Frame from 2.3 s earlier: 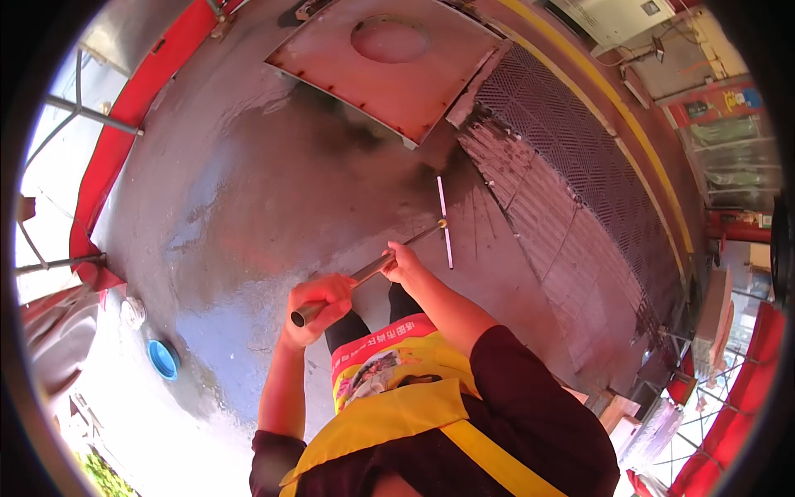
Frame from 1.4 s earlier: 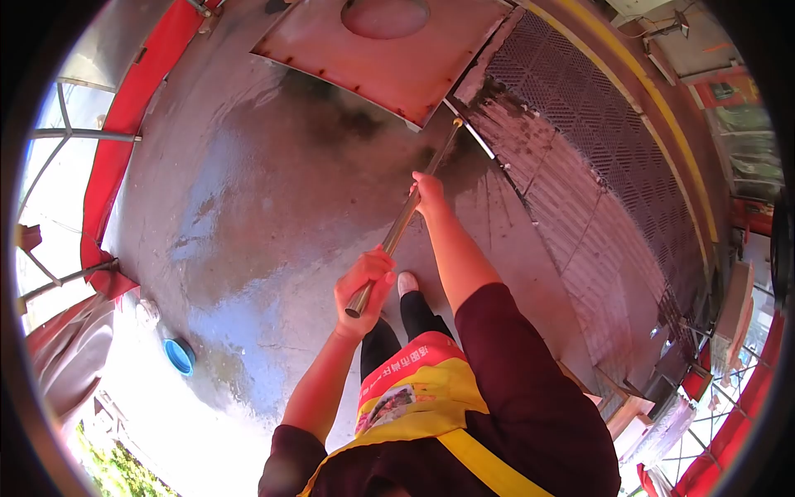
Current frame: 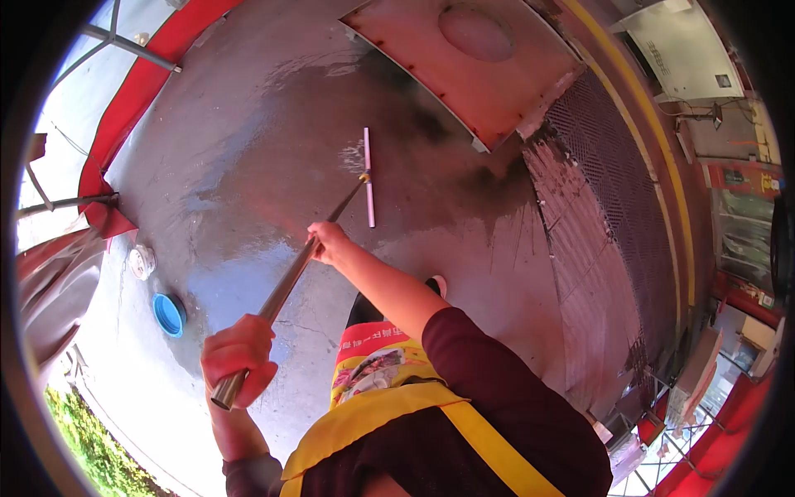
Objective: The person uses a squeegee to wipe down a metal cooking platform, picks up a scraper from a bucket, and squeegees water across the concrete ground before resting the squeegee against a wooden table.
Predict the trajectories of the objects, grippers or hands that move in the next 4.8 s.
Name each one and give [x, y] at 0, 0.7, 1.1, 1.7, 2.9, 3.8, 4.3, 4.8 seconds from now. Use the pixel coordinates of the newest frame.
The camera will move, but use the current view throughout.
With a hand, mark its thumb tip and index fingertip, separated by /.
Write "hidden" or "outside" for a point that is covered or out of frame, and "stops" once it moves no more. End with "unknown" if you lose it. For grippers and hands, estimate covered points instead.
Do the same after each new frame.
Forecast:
long-handled metal floor squeegee: [338, 211] [347, 81] [269, 65] [174, 282] [206, 353] outside [260, 475] outside
left hand: [278, 367]/[256, 368] [293, 58]/[286, 63] [197, 119]/[191, 133] [159, 389]/[172, 406] [197, 395]/[201, 395] outside outside outside
right hand: [307, 228]/[311, 229] [376, 92]/[382, 92] [275, 108]/[278, 106] [216, 298]/[221, 297] [215, 324]/[213, 322] outside [259, 447]/[259, 447] outside

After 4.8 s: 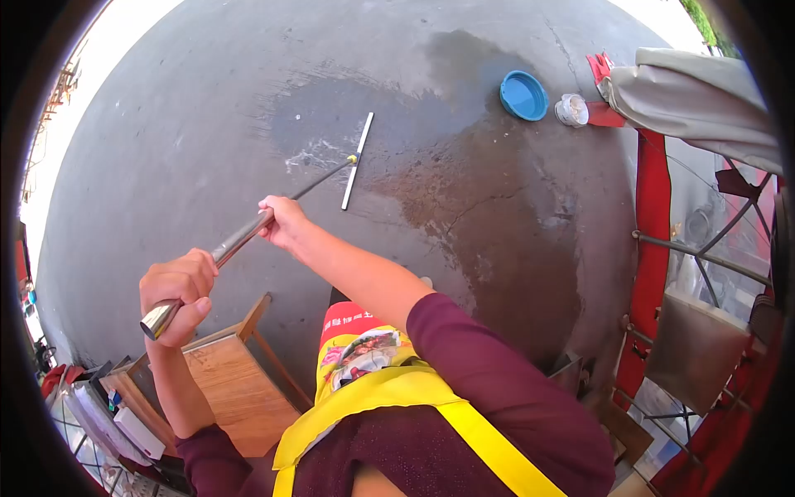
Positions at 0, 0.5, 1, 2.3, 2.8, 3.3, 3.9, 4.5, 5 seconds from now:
long-handled metal floor squeegee: [298, 195] [510, 165] [366, 103] [92, 240] [112, 332] [128, 404] [171, 405] [176, 411] [180, 411]
left hand: [222, 313]/[195, 312] [493, 206]/[469, 206] [290, 143]/[273, 147] [97, 255]/[103, 266] [94, 325]/[103, 335] [126, 426]/[133, 429] [177, 437]/[179, 436] [184, 443]/[186, 442] [190, 446]/[194, 441]
right hand: [262, 202]/[264, 206] [474, 165]/[475, 173] [357, 132]/[361, 135] [322, 153]/[326, 161] [300, 161]/[304, 166] [230, 194]/[236, 193] [221, 222]/[226, 222] [213, 234]/[219, 233] [221, 236]/[229, 233]

